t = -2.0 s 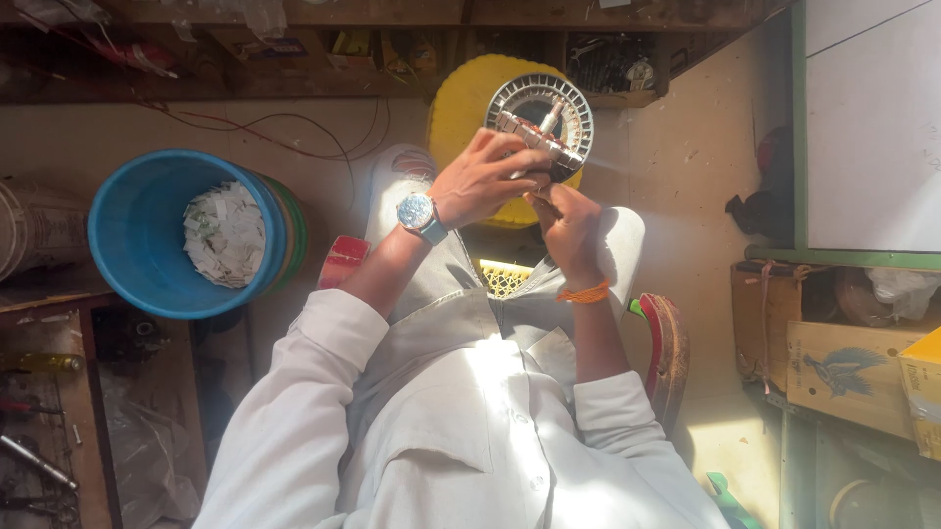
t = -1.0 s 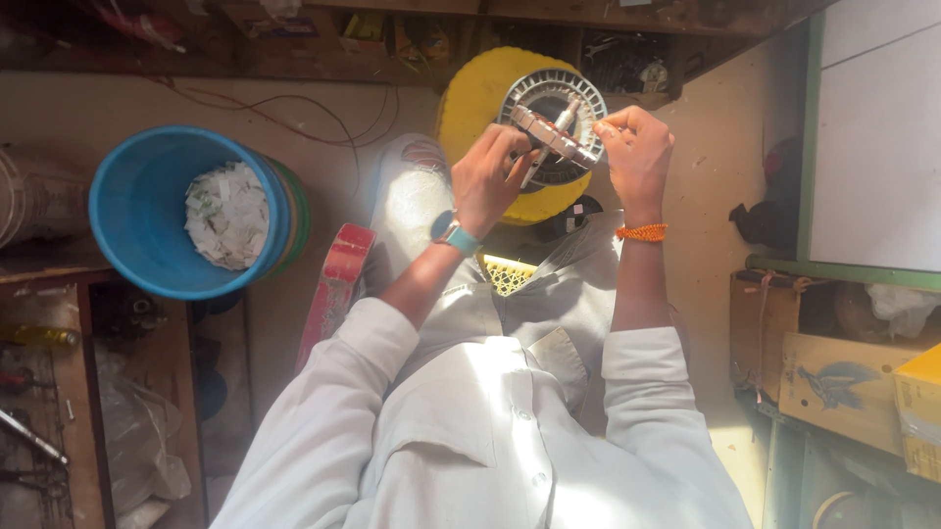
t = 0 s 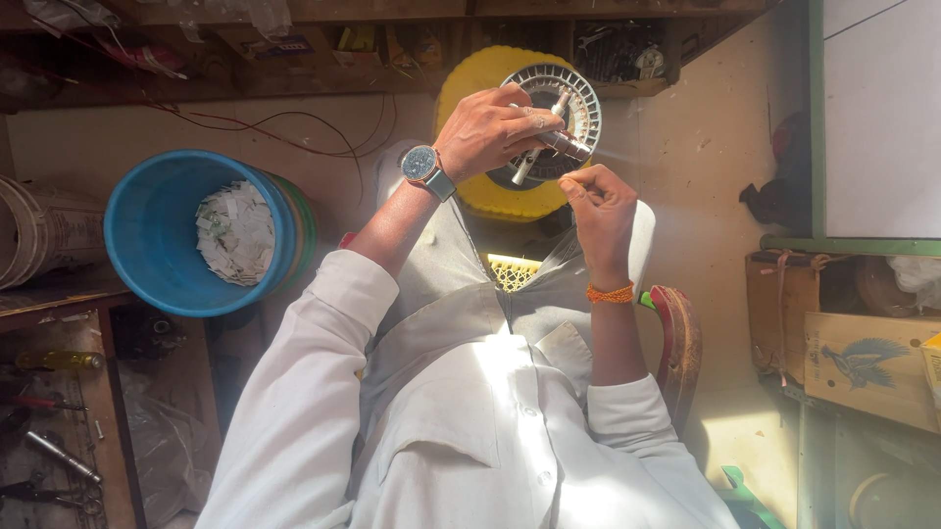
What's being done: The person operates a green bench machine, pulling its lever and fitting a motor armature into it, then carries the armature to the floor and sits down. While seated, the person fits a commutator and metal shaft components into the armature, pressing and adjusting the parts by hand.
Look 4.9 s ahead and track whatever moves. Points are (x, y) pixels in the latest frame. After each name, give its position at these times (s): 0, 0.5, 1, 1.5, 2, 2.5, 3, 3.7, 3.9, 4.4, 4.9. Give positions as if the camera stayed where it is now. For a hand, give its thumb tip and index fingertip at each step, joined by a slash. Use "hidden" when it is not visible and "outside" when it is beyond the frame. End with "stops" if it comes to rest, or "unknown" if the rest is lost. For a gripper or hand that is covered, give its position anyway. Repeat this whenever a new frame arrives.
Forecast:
left hand: (542, 149)/(562, 123) (542, 143)/(561, 116) (537, 184)/(535, 168) (531, 134)/(527, 129) (542, 153)/(570, 101) (537, 143)/(561, 113) (532, 151)/(532, 143) (540, 151)/(533, 126) (543, 153)/(566, 103) (540, 148)/(558, 118) (531, 153)/(533, 147)
right hand: (565, 183)/(565, 185) (535, 186)/(535, 179) (542, 193)/(545, 184) (557, 98)/(554, 95) (602, 131)/(601, 125) (535, 173)/(538, 165) (552, 149)/(559, 144) (588, 117)/(588, 117) (597, 141)/(595, 138) (531, 178)/(536, 169) (556, 142)/(562, 137)

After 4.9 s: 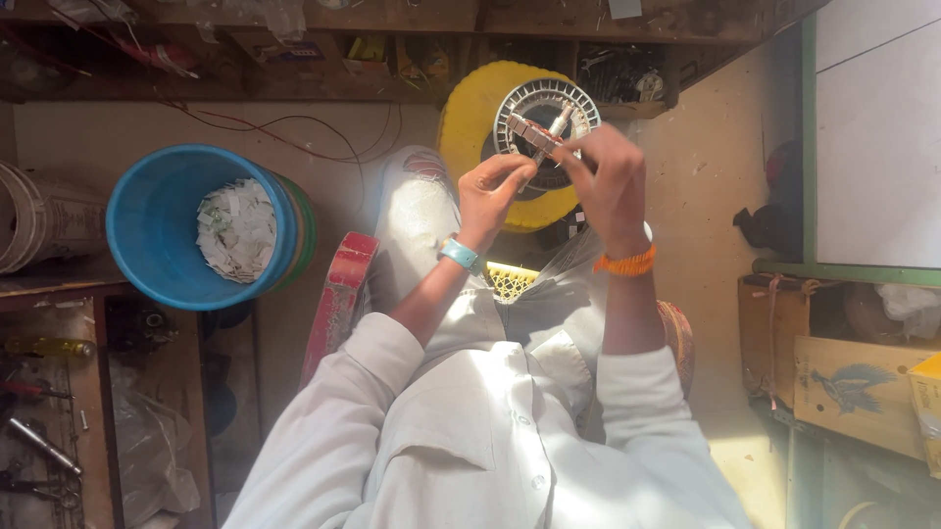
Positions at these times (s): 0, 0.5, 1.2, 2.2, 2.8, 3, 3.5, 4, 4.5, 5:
left hand: (533, 164)/(535, 158) (536, 144)/(534, 145) (545, 161)/(574, 107) (532, 156)/(532, 149) (538, 153)/(534, 149) (539, 158)/(530, 145) (543, 159)/(572, 113) (543, 160)/(571, 115) (540, 158)/(568, 115) (524, 191)/(532, 183)
right hand: (559, 154)/(564, 149) (567, 113)/(567, 110) (579, 171)/(583, 166) (557, 128)/(560, 125) (578, 121)/(580, 117) (600, 126)/(602, 124) (570, 179)/(574, 175) (570, 178)/(573, 181) (555, 186)/(557, 178) (535, 206)/(536, 199)

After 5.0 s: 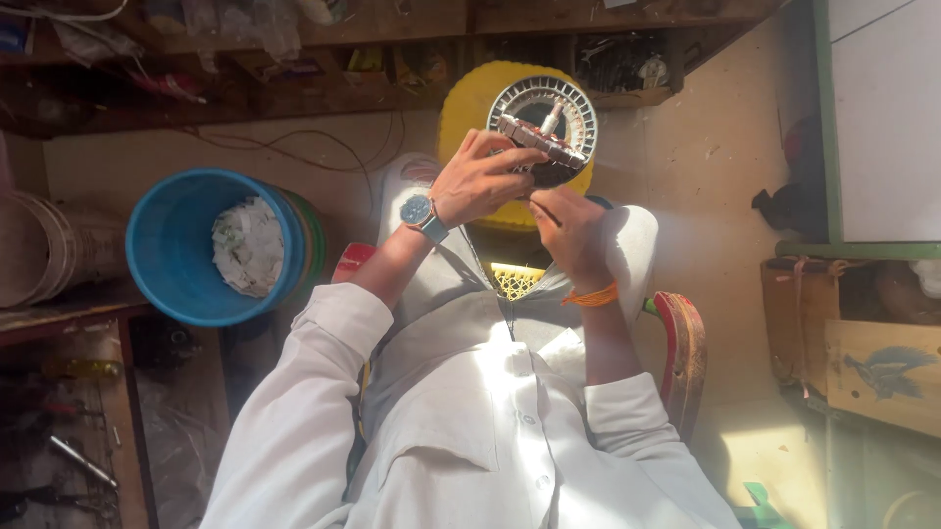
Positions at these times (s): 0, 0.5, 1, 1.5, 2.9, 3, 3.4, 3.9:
left hand: (521, 190)/(529, 182) (525, 150)/(529, 155) (530, 151)/(521, 150) (537, 160)/(556, 105) (520, 191)/(545, 169) (517, 194)/(536, 187) (524, 163)/(526, 156) (532, 146)/(523, 140)
right hand: (533, 205)/(533, 197) (550, 114)/(553, 110) (588, 125)/(588, 124) (590, 164)/(592, 160) (529, 203)/(527, 193) (530, 210)/(529, 200) (543, 128)/(542, 123) (569, 126)/(567, 122)

